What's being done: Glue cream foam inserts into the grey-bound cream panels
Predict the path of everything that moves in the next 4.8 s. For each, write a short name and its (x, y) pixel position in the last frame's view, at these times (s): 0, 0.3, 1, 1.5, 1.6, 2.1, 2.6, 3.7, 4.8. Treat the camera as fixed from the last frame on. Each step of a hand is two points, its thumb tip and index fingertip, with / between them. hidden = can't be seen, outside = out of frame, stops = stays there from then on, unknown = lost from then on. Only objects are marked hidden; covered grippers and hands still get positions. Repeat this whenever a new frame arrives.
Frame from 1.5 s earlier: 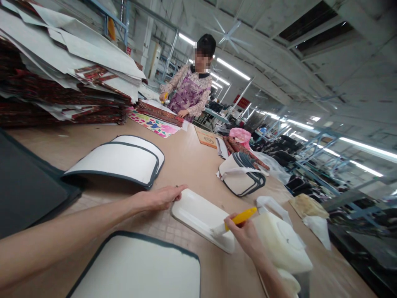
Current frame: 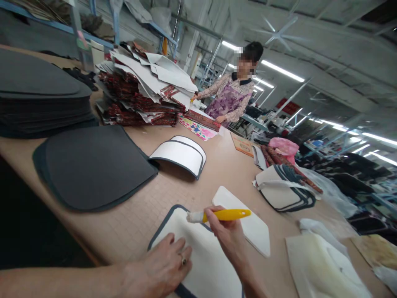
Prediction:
yellow-handled glue brush: (220, 215) (209, 210) (194, 240) outside (348, 285) (208, 242) outside (280, 248) (295, 230)
cream foam insert: (243, 220) (243, 220) (243, 220) (243, 220) (243, 220) (243, 220) (243, 220) (244, 215) (253, 197)
right hand: (207, 208)/(205, 213) (198, 208)/(198, 214) (178, 240)/(177, 250) (305, 292)/(303, 293) (311, 260)/(302, 258) (192, 238)/(189, 246) (317, 276)/(297, 261) (273, 253)/(265, 235) (283, 226)/(286, 218)

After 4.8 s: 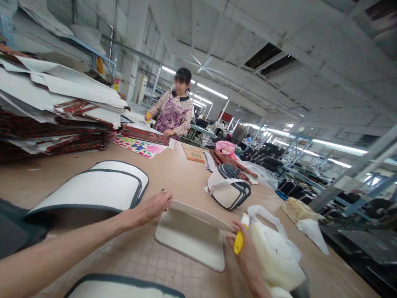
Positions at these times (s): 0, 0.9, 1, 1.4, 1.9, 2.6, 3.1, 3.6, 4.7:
yellow-handled glue brush: (241, 236) (263, 208) (270, 211) (328, 235) hidden outside outside outside outside
cream foam insert: (200, 215) (221, 188) (225, 190) (223, 206) outside outside outside outside outside
left hand: (171, 200)/(170, 205) (162, 173)/(162, 164) (162, 171)/(162, 163) (160, 182)/(163, 167) unknown
right hand: (230, 237)/(233, 224) (244, 202)/(250, 192) (249, 205)/(254, 193) (286, 223)/(288, 191) unknown

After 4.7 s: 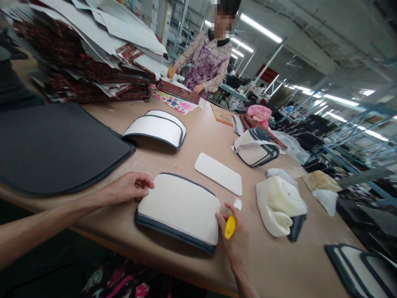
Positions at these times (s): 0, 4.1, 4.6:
cream foam insert: (180, 207) (159, 177) hidden
left hand: (150, 194)/(153, 190) (155, 124)/(157, 116) (152, 127)/(156, 119)

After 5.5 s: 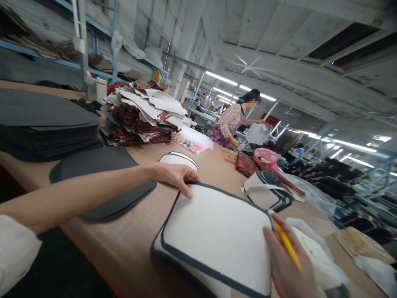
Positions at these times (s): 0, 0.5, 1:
yellow-handled glue brush: (285, 240) (242, 256) (272, 228)
grey-bound cream panel: (217, 236) (195, 246) (196, 229)
left hand: (194, 202)/(199, 193) (180, 218)/(190, 207) (206, 209)/(209, 213)
right hand: (263, 227)/(269, 216) (229, 246)/(233, 242) (267, 215)/(263, 210)

